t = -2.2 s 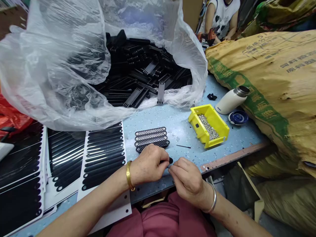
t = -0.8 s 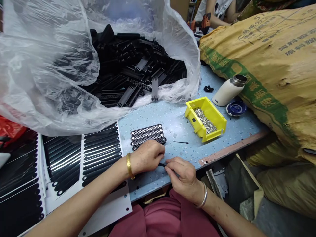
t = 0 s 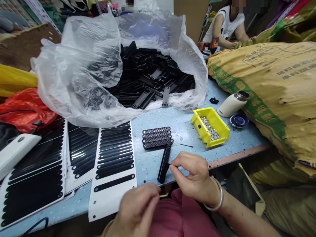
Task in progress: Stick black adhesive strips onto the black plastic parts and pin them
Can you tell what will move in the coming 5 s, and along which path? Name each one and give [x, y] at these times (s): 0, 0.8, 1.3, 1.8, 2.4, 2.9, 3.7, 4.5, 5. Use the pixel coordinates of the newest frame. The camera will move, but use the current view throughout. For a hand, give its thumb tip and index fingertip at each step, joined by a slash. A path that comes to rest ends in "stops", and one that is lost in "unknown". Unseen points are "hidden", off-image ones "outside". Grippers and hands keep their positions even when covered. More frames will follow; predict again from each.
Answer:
black perforated plastic part: [164, 163] [154, 164] [158, 156] [169, 150] [169, 150] [169, 149] [170, 149] [161, 157] [161, 157]
black adhesive strip: [166, 163] [153, 162] [179, 140] [209, 151] [212, 159] [210, 159] [208, 158] [166, 180] [118, 196]
left hand: [157, 192]/[164, 192] [145, 182]/[151, 185] [141, 170]/[146, 174] [172, 148]/[171, 153] [175, 145]/[175, 149] [174, 145]/[173, 149] [177, 147]/[179, 148] [154, 191]/[150, 201] [89, 212]/[85, 225]
right hand: [174, 164]/[172, 173] [155, 151]/[155, 158] [187, 140]/[189, 148] [232, 145]/[235, 148] [234, 153]/[239, 157] [232, 153]/[237, 158] [229, 153]/[233, 158] [186, 174]/[190, 184] [135, 191]/[136, 195]

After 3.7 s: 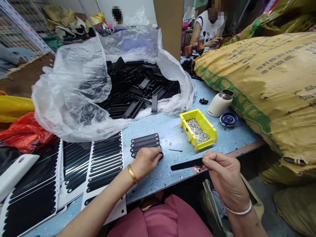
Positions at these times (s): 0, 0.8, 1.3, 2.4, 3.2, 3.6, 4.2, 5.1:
black perforated plastic part: [157, 157] [146, 166] [146, 166] [146, 165] [142, 165] stops
black adhesive strip: [189, 164] [147, 195] [99, 217] [99, 212] stops
thin black pin tool: [175, 150] [175, 150] [175, 150] [175, 152] [165, 164] [164, 162] [165, 162] [173, 153]
left hand: [161, 155]/[164, 156] [135, 203]/[132, 213] [77, 229]/outside [136, 174]/[136, 168] [155, 165]/[158, 161] [155, 163]/[159, 162] [155, 163]/[158, 162] [154, 161]/[158, 161]
right hand: [203, 159]/[206, 164] [168, 183]/[172, 193] [123, 203]/[124, 207] [177, 152]/[179, 157] [169, 163]/[167, 168] [166, 162]/[164, 167] [164, 163]/[160, 165] [175, 154]/[174, 156]

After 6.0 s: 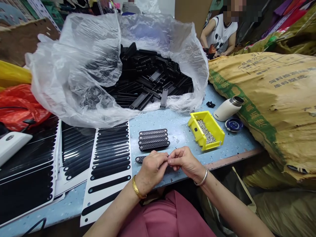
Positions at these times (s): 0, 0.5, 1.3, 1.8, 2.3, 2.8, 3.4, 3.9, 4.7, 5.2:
black perforated plastic part: [152, 159] [154, 158] [154, 159] [155, 159] [155, 159] [157, 153] [154, 157] stops
black adhesive strip: [105, 201] [105, 201] [105, 201] [105, 201] [105, 201] [105, 201] [105, 201] [92, 214] [137, 179] [158, 168]
left hand: [169, 160]/[173, 162] [159, 159]/[160, 160] [159, 159]/[161, 160] [159, 159]/[161, 160] [114, 166]/[115, 159] [61, 226]/[58, 219] [77, 232]/[82, 227] [74, 231]/[80, 226] [73, 226]/[79, 220] [120, 180]/[123, 177]
right hand: [166, 162]/[169, 163] [168, 157]/[166, 161] [166, 157]/[168, 156] [166, 158]/[168, 157] [167, 161]/[166, 155] [168, 154]/[168, 151] [138, 192]/[136, 196] [83, 226]/[88, 228] [146, 175]/[147, 170] [173, 175]/[175, 170]

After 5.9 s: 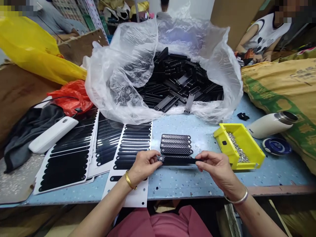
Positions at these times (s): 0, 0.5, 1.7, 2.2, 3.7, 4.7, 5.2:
black adhesive strip: [180, 161] [175, 160] [174, 160] stops
right hand: [196, 163]/[196, 159] [188, 160]/[188, 157] [184, 159]/[186, 157] [185, 159]/[187, 157] stops

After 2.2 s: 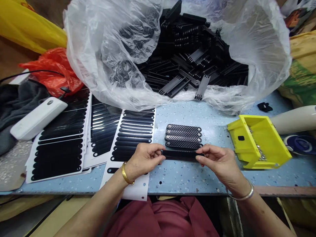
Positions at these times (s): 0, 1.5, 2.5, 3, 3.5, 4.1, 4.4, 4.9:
white sheet of black strips: [131, 151] [131, 151] [131, 151] [131, 151] [131, 151] [131, 151] [131, 151] [135, 156]
left hand: [164, 156]/[167, 151] [168, 151]/[167, 151] [170, 152]/[167, 151] [169, 152]/[167, 151] [170, 152]/[167, 152] [161, 152]/[163, 148] [84, 175]/[88, 174] [98, 185]/[100, 179]
right hand: [196, 157]/[197, 154] [196, 154]/[195, 153] [196, 153]/[196, 155] [195, 153]/[195, 155] [195, 153]/[204, 153] [205, 155]/[204, 158] [181, 188]/[178, 189] [135, 190]/[135, 185]

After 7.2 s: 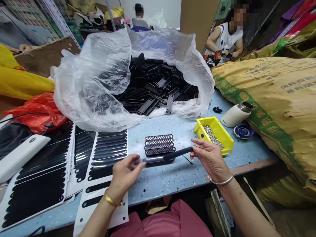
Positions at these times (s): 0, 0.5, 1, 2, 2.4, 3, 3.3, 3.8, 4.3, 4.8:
black adhesive strip: [169, 155] [161, 150] [159, 155] [156, 157] stops
black perforated plastic part: [160, 151] [160, 152] [160, 157] stops
left hand: [144, 162]/[140, 158] [146, 158]/[146, 151] [144, 159]/[146, 156] [143, 161]/[147, 157] [143, 161]/[147, 157] [144, 160]/[147, 156] [144, 159]/[147, 157] [144, 155]/[147, 157] stops
right hand: [193, 147]/[192, 141] [177, 145]/[178, 143] [174, 151]/[175, 148] [169, 153]/[170, 149] [168, 153]/[169, 149] [168, 155]/[170, 151] [167, 156]/[169, 152] [169, 154]/[168, 152] stops

